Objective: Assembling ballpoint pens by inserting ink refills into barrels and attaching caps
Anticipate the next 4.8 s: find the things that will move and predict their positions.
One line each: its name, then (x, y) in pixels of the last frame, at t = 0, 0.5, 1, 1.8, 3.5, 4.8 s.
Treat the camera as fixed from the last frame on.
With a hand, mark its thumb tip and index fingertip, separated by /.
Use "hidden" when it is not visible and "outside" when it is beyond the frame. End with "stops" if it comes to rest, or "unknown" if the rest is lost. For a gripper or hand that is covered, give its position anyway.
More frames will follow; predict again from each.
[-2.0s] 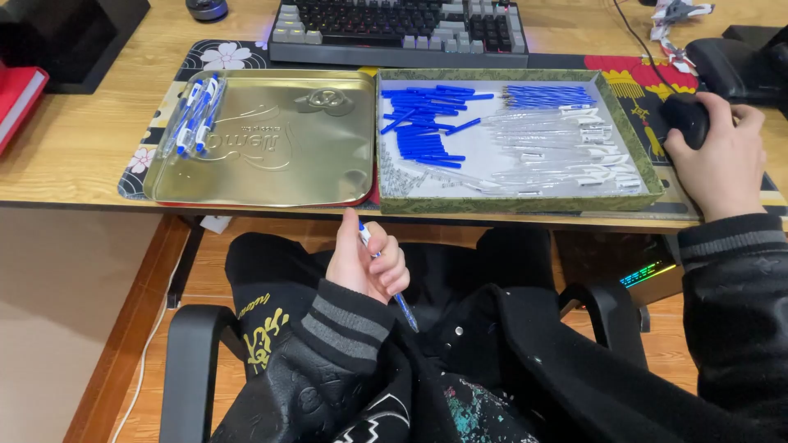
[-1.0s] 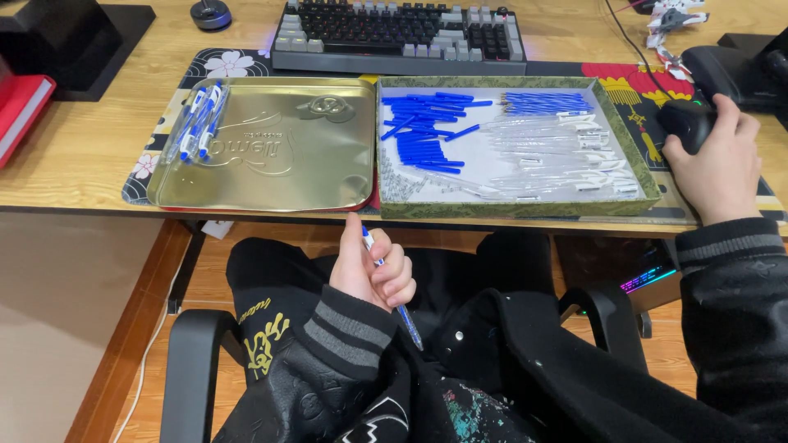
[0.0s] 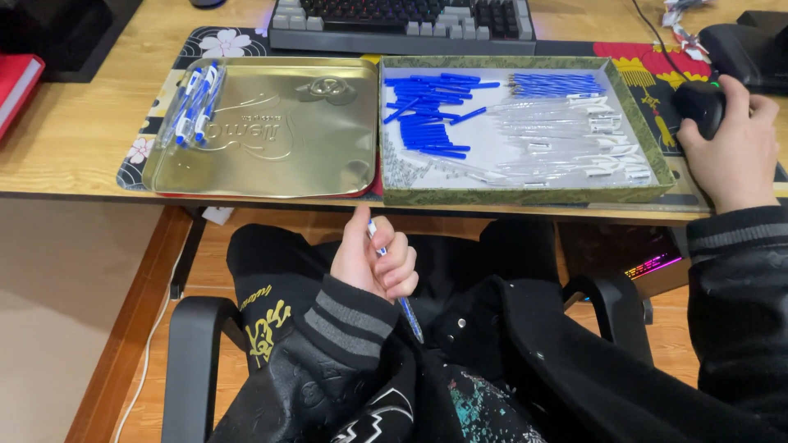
blue and white ballpoint pen: (394, 279) (382, 251) (273, 77) (247, 103) hidden (211, 103)
left hand: (365, 203)/(375, 251) (356, 196)/(370, 207) (274, 97)/(265, 48) (261, 112)/(257, 116) (277, 103)/(261, 72) (369, 212)/(388, 200)
right hand: (690, 122)/(726, 78) (690, 121)/(722, 79) (691, 122)/(727, 76) (691, 121)/(745, 73) (725, 79)/(740, 63) (566, 142)/(569, 140)

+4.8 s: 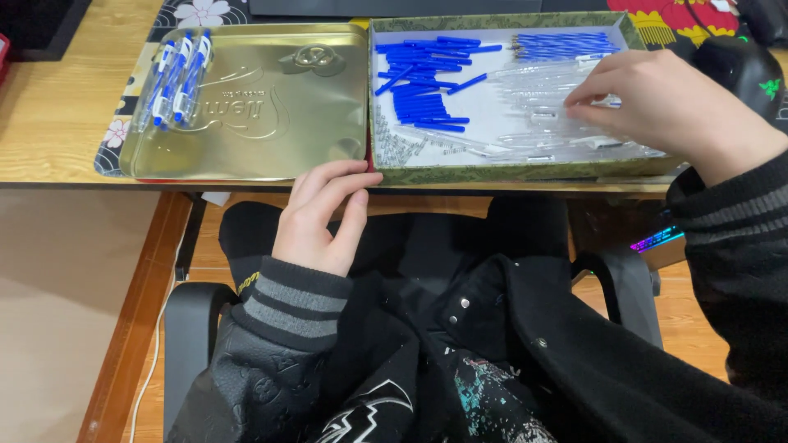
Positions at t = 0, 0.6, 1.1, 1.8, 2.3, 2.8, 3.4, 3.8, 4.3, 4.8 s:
clear pen barrel with white clip: (579, 113) (447, 154) (359, 149) (400, 179) (413, 187) (414, 198) (367, 258) (358, 257) stops
left hand: (360, 195)/(380, 180) (405, 204)/(403, 159) (341, 182)/(333, 159) (369, 192)/(369, 184) (381, 198)/(381, 187) (375, 196)/(377, 187) (347, 186)/(384, 207) (345, 181)/(386, 207) (345, 185)/(387, 208) (334, 182)/(382, 209)
right hand: (574, 111)/(577, 108) (463, 145)/(464, 130) (418, 140)/(413, 114) (406, 167)/(404, 152) (401, 169)/(395, 158) (398, 158)/(390, 155) (408, 147)/(399, 146) (418, 147)/(418, 148) (415, 153)/(417, 144) (418, 136)/(415, 135)

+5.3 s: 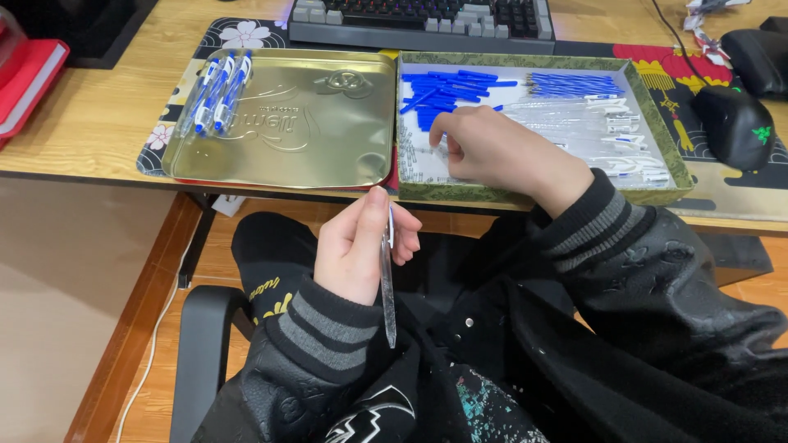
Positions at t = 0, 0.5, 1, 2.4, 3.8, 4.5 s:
clear pen barrel with white clip: (387, 269) (388, 269) (377, 214) (364, 214) (419, 232) (419, 235)
small metal spring: hidden (438, 154) (427, 129) (423, 160) (443, 214) hidden
left hand: (377, 195)/(415, 230) (381, 196)/(418, 229) (392, 194)/(403, 185) (393, 197)/(391, 196) (439, 222)/(453, 217) (445, 224)/(454, 222)
right hand: (460, 156)/(441, 147) (452, 151)/(438, 148) (434, 134)/(423, 129) (429, 164)/(421, 157) (446, 201)/(448, 202) (532, 88)/(539, 97)

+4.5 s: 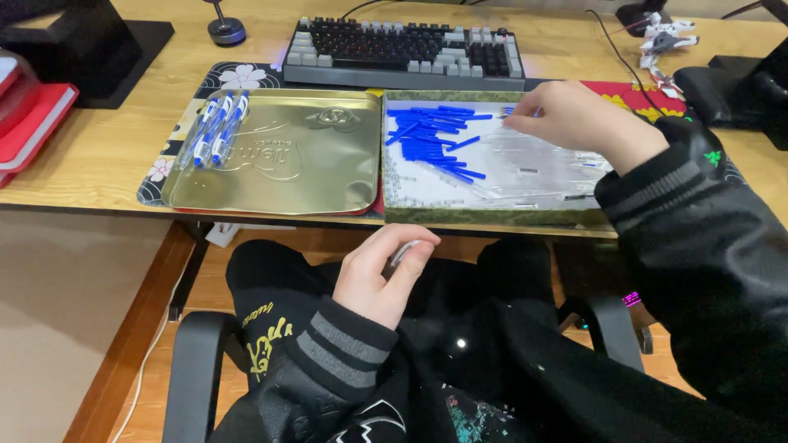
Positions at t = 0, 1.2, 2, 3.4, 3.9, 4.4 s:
clear pen barrel with white clip: (401, 255) (389, 251) (380, 254) (388, 258) stops
thin blue ink refill: (542, 114) (457, 225) (450, 197) hidden hidden hidden
blue plastic pen cap tube: hidden hidden hidden (430, 185) (439, 235) (434, 221)
left hand: (424, 244)/(433, 241) (418, 240)/(422, 240) (408, 238)/(410, 235) (417, 241)/(424, 233) (419, 243)/(431, 240) (423, 244)/(424, 236)
right hand: (502, 120)/(510, 128) (451, 227)/(444, 232) (457, 184)/(437, 203) (439, 185)/(415, 191) (440, 239)/(423, 242) (448, 210)/(432, 194)

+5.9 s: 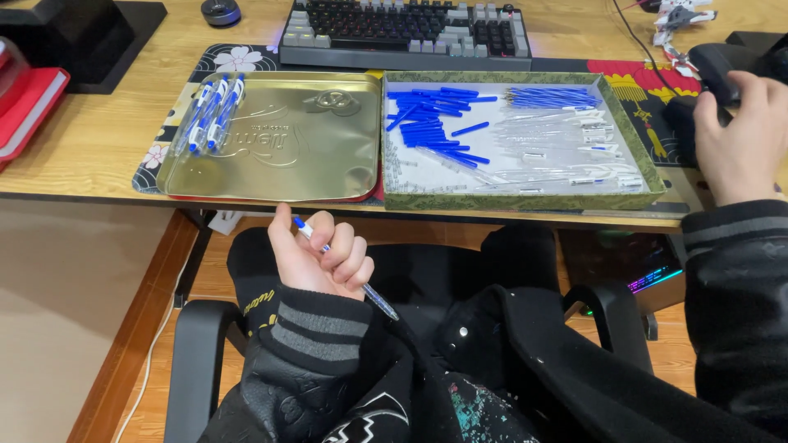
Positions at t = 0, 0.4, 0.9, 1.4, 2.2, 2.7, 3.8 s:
clear pen barrel with white clip: (346, 267) (352, 273) (355, 275) (353, 272) (334, 250) (220, 126) (230, 123)
blue plastic pen cap tube: (305, 229) (317, 233) (322, 233) (319, 232) (298, 214) hidden hidden
left hand: (295, 202)/(317, 251) (300, 203)/(321, 252) (311, 204)/(326, 252) (306, 205)/(323, 251) (284, 190)/(307, 217) (248, 111)/(245, 111) (265, 125)/(237, 134)

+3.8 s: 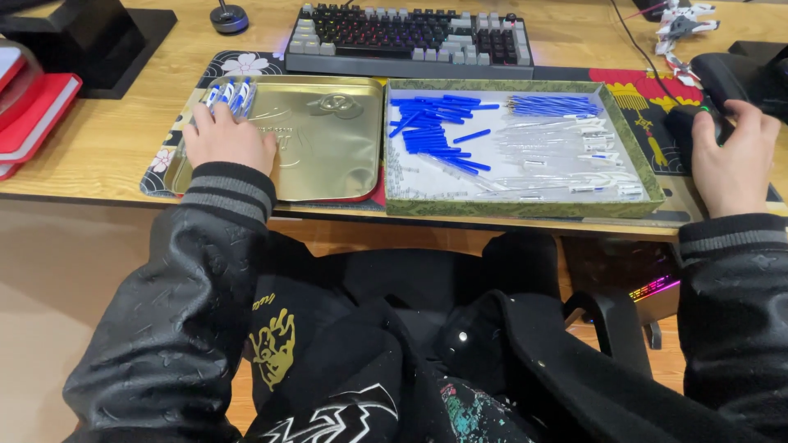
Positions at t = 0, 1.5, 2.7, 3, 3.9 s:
clear pen barrel with white clip: hidden hidden (553, 125) (554, 127) (443, 180)
left hand: (271, 130)/(243, 139) (432, 216)/(436, 191) (427, 219)/(434, 194) (426, 220)/(434, 194) (432, 196)/(428, 176)
right hand: (705, 114)/(728, 104) (599, 142)/(592, 138) (573, 126)/(569, 126) (569, 128)/(568, 130) (453, 175)/(449, 161)

